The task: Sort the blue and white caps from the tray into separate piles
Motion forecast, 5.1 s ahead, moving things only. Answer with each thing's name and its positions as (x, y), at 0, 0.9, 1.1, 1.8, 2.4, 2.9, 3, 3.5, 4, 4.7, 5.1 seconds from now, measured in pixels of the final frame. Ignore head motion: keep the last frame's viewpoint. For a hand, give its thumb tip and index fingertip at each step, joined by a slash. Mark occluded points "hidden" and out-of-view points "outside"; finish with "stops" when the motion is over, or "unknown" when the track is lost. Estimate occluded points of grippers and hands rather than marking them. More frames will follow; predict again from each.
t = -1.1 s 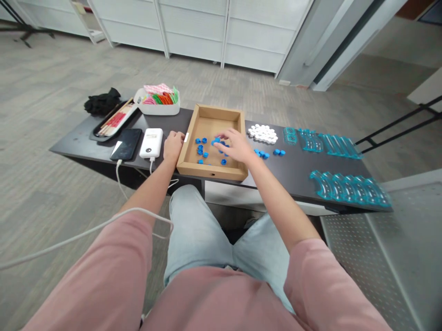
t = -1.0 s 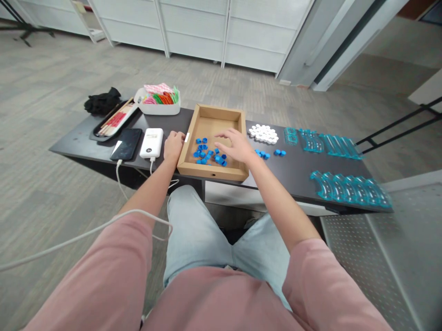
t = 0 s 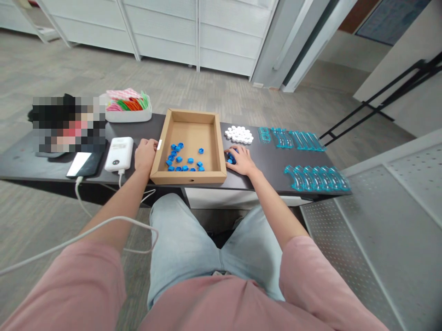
handful of blue caps: (231, 157) (248, 146) (230, 137) (203, 162) hidden hidden hidden hidden hidden hidden hidden
handful of white caps: (243, 136) (243, 136) (243, 136) (243, 136) (236, 134) (239, 152) (240, 153) (238, 155) (240, 154) (238, 157) (237, 157)
right hand: (224, 163)/(223, 153) (240, 144)/(240, 146) (220, 137)/(219, 138) (236, 145)/(235, 141) (228, 143)/(236, 127) (234, 154)/(232, 148) (235, 156)/(232, 150) (234, 158)/(232, 150) (236, 157)/(233, 150) (232, 159)/(234, 154) (233, 159)/(234, 155)

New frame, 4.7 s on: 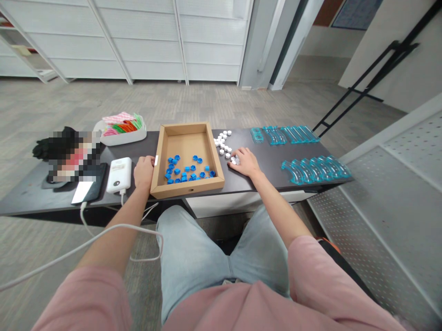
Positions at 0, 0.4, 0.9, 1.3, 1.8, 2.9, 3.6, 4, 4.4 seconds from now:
handful of white caps: (234, 160) (234, 161) (233, 160) (234, 160) (233, 162) (186, 168) stops
right hand: (229, 163)/(230, 158) (230, 163)/(231, 159) (228, 163)/(229, 160) (229, 162)/(230, 159) (229, 164)/(229, 161) (185, 145)/(186, 148) (228, 164)/(234, 145) (219, 155)/(218, 147) (221, 154)/(221, 154)

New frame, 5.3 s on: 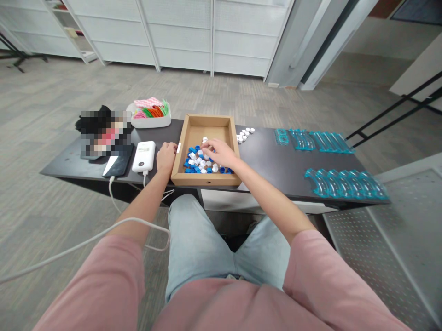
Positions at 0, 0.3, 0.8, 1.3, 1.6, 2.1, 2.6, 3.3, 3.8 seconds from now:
handful of white caps: (244, 134) (244, 134) (242, 138) (239, 145) (241, 151) (249, 145) (262, 140) (212, 163) hidden
right hand: (200, 151)/(199, 152) (239, 131)/(238, 132) (235, 149)/(238, 127) (236, 149)/(233, 141) (238, 153)/(239, 148) (244, 148)/(245, 146) (259, 134)/(261, 139) (212, 145)/(211, 142) (248, 156)/(250, 152)

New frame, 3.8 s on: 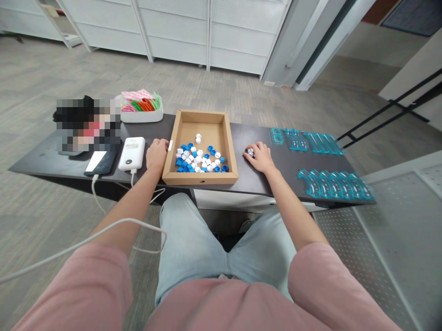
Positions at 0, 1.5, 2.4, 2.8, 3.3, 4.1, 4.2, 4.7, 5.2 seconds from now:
left hand: (166, 147)/(173, 145) (166, 147)/(172, 147) (166, 150)/(172, 149) (166, 148)/(172, 148) (165, 152)/(169, 150) (169, 149)/(168, 141) (170, 150)/(169, 141) (178, 154)/(171, 146) (167, 148)/(167, 146)
right hand: (243, 154)/(245, 151) (199, 162)/(197, 162) (192, 169)/(184, 170) (202, 161)/(196, 162) (209, 162)/(205, 166) (284, 188)/(272, 191) (286, 192)/(274, 195) (306, 199)/(297, 194) (311, 195)/(314, 184)

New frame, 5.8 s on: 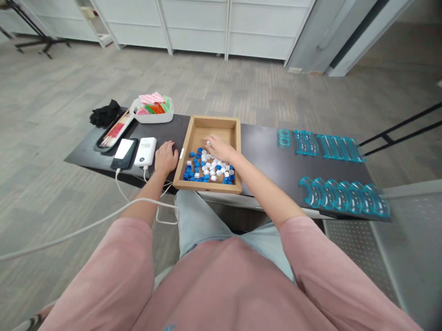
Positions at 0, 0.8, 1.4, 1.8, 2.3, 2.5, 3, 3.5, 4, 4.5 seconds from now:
bunch of curved teal tubes: (316, 192) (316, 192) (316, 192) (316, 192) (316, 192) (316, 192) (313, 192) (295, 184) (274, 176) (274, 163)
right hand: (207, 146)/(202, 143) (210, 148)/(208, 149) (235, 143)/(230, 144) (271, 195)/(261, 193) (255, 196)/(250, 193) (253, 196)/(247, 192) (301, 195)/(307, 185) (294, 194)/(295, 181) (273, 183)/(274, 174) (272, 166)/(274, 158)

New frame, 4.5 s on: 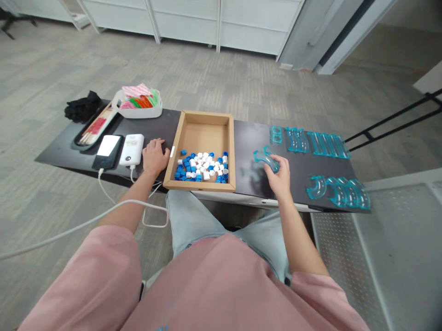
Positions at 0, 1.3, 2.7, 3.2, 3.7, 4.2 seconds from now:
bunch of curved teal tubes: (267, 160) (202, 143) (206, 149) stops
bunch of curved teal tubes: (327, 190) (327, 190) (323, 188) (284, 177) (268, 168) (265, 165)
right hand: (265, 163)/(267, 155) (199, 147)/(193, 133) (316, 181)/(330, 176) (278, 183)/(283, 169) (264, 175)/(267, 165) (262, 171)/(263, 163)

